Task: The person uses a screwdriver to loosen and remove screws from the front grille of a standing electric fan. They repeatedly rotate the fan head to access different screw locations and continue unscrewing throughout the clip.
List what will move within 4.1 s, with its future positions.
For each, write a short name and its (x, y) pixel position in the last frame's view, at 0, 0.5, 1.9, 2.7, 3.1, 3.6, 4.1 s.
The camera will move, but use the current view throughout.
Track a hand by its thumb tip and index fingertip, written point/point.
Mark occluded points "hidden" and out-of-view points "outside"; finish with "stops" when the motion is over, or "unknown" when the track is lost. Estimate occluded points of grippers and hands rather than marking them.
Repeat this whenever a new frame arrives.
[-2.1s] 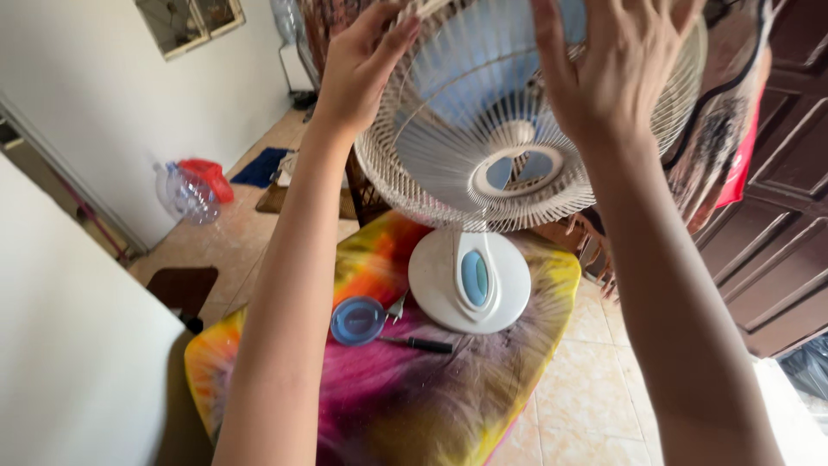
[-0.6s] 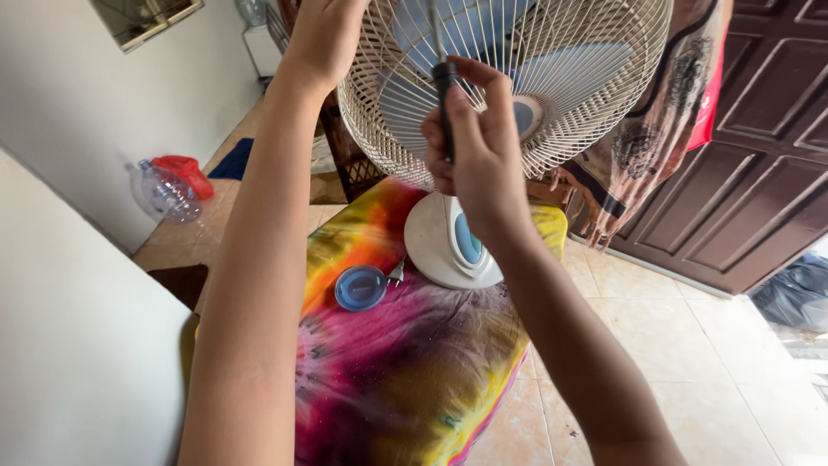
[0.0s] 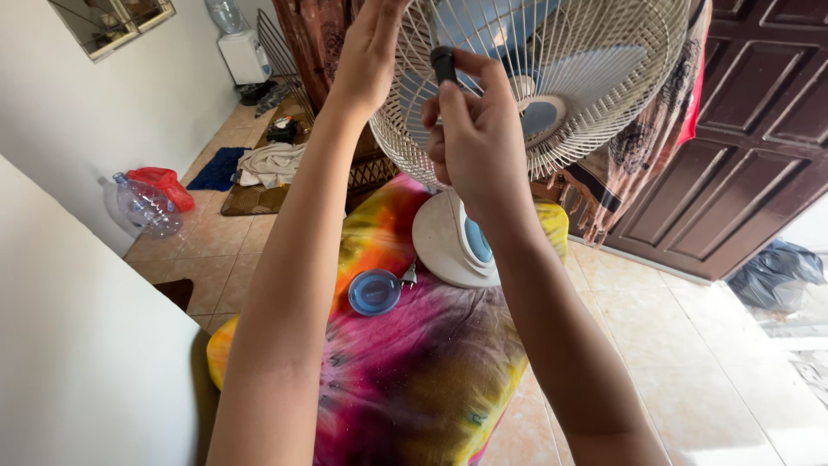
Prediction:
white electric fan with blue blades: (520, 110) (531, 107) (545, 108) (510, 122) (519, 109) (494, 131) (515, 115)
black-handled screwdriver: (442, 62) (445, 45) (482, 18) outside outside (497, 15) outside
left hand: outside (397, 2)/outside outside (407, 11)/outside (404, 5)/outside (411, 0)/outside outside
right hand: (448, 85)/(448, 54) (447, 65)/(447, 41) (455, 29)/(470, 17) outside (545, 4)/outside (468, 33)/(486, 10) outside

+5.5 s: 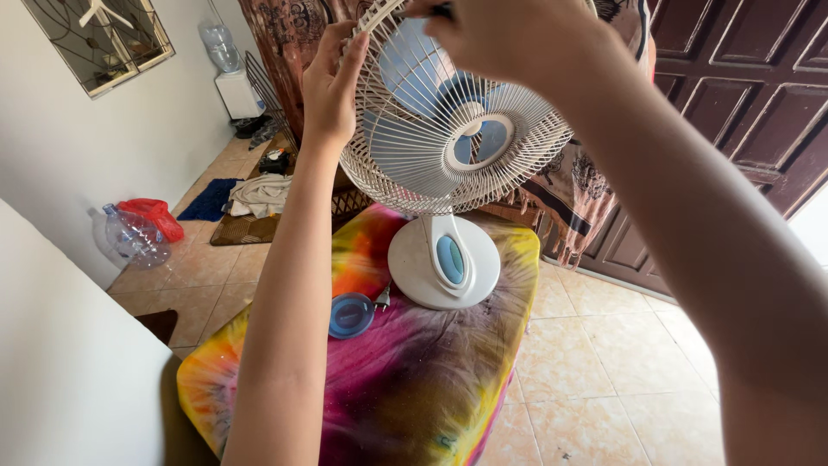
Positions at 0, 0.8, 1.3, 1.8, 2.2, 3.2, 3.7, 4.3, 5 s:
white electric fan with blue blades: (468, 136) (463, 155) (472, 147) (470, 148) (469, 146) (480, 142) (480, 142) (480, 142) (470, 148)
black-handled screwdriver: (440, 10) (411, 38) hidden hidden hidden (537, 184) (531, 263) (501, 276) (482, 234)
left hand: (358, 48)/(367, 36) (381, 44)/(381, 12) (375, 25)/outside (373, 35)/outside (383, 32)/(392, 0) (385, 54)/(366, 21) (530, 238)/(541, 232) (489, 256)/(493, 245) (425, 236)/(435, 202)
right hand: (431, 29)/(426, 17) (419, 58)/(422, 44) unknown

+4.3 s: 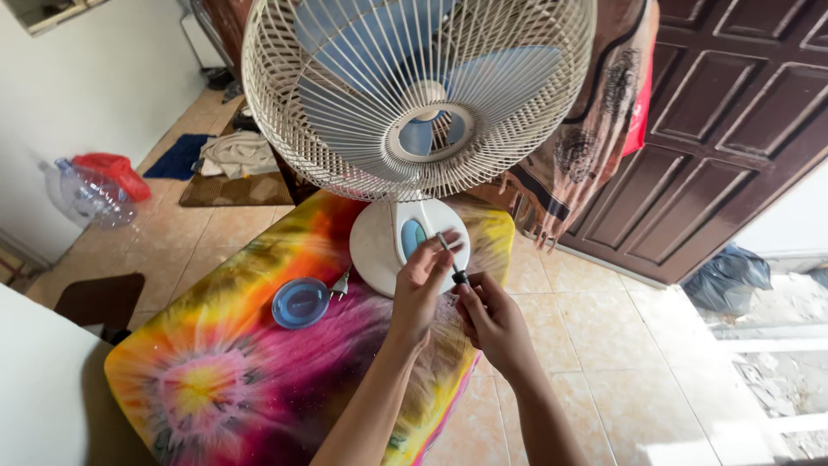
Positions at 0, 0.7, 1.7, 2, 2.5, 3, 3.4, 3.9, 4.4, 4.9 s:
white electric fan with blue blades: (420, 119) (428, 120) (435, 128) (434, 133) (428, 123) (433, 127) (424, 131) stops
black-handled screwdriver: (459, 276) (444, 222) (440, 228) (438, 226) (444, 231) (441, 234) (448, 231) (440, 225) (435, 226) (443, 223)
left hand: (443, 256)/(451, 239) (378, 223)/(396, 179) (408, 228)/(417, 192) (411, 225)/(421, 200) (406, 224)/(416, 189) (404, 227)/(413, 192) (405, 227)/(404, 186) (403, 229)/(401, 191) (421, 230)/(418, 217) (402, 232)/(397, 193)
right hand: (465, 291)/(459, 294) (442, 230)/(448, 212) (437, 230)/(440, 219) (434, 228)/(437, 218) (439, 225)/(440, 219) (441, 235)/(434, 244) (451, 232)/(445, 241) (443, 222)/(436, 234) (431, 216)/(431, 217) (446, 226)/(440, 234)

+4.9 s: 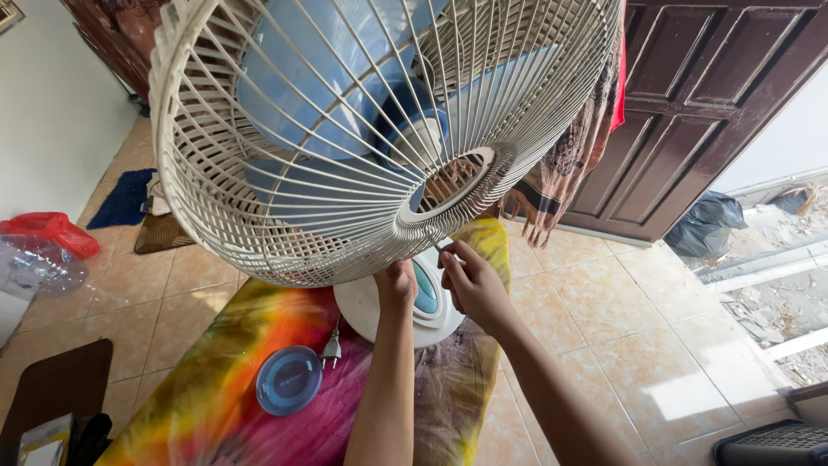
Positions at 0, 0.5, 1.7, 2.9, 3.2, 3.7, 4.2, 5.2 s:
black-handled screwdriver: (442, 252) (441, 247) (448, 242) (459, 239) (454, 240) (451, 244) (465, 237) (462, 237)
left hand: (396, 269)/(378, 218) (390, 265)/(375, 217) (434, 245)/(420, 221) (430, 250)/(412, 214) (432, 249)/(417, 216) (427, 250)/(413, 217) (453, 247)/(437, 203) (453, 242)/(442, 205)
right hand: (447, 256)/(441, 265) (439, 250)/(436, 257) (450, 235)/(451, 250) (460, 244)/(464, 245) (457, 234)/(456, 250) (452, 249)/(447, 250) (472, 234)/(467, 240) (471, 236)/(465, 243)

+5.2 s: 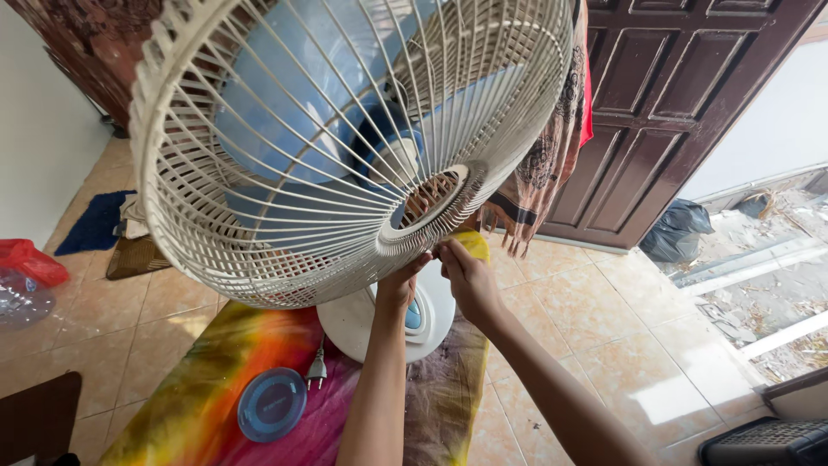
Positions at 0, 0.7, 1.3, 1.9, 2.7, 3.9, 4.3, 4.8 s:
black-handled screwdriver: (437, 251) (446, 239) (443, 250) (454, 241) (451, 236) (460, 223) (459, 224) (460, 230)
left hand: (429, 257)/(417, 221) (435, 254)/(421, 220) (431, 259)/(405, 208) (437, 254)/(415, 207) (444, 244)/(439, 217) (429, 256)/(409, 219) (425, 255)/(407, 223) (421, 258)/(404, 226)
right hand: (446, 250)/(441, 257) (452, 229)/(447, 246) (450, 245)/(444, 255) (461, 238)/(454, 252) (459, 227)/(457, 242) (466, 207)/(454, 232) (464, 213)/(450, 229) (465, 221)/(451, 236)

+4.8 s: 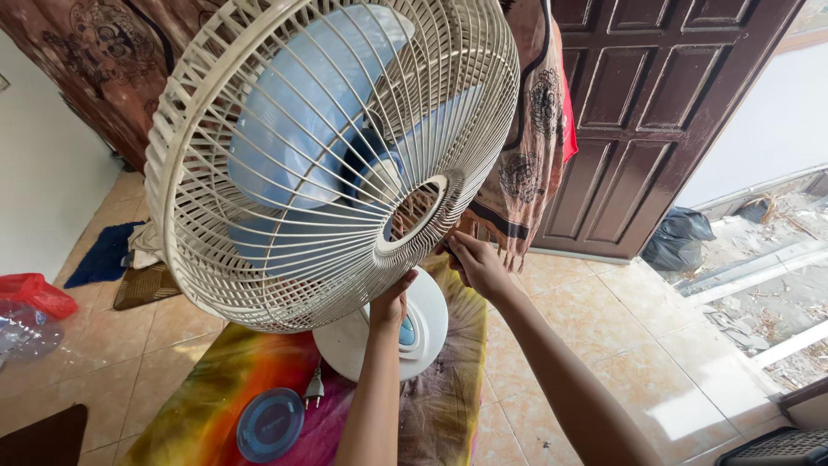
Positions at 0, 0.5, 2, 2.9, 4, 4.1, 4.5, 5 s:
black-handled screwdriver: (449, 247) (468, 254) (466, 244) (460, 250) (474, 236) (474, 237) (472, 235) (474, 247)
left hand: (414, 276)/(397, 246) (414, 283)/(395, 236) (435, 268)/(402, 224) (435, 265)/(401, 226) (438, 268)/(411, 232) (439, 269)/(412, 232) (437, 270)/(412, 226) (441, 268)/(424, 233)
right hand: (453, 238)/(440, 253) (474, 253)/(462, 265) (459, 245)/(457, 245) (452, 244)/(451, 246) (470, 240)/(470, 233) (468, 235)/(464, 236) (473, 234)/(468, 246) (465, 242)/(464, 242)

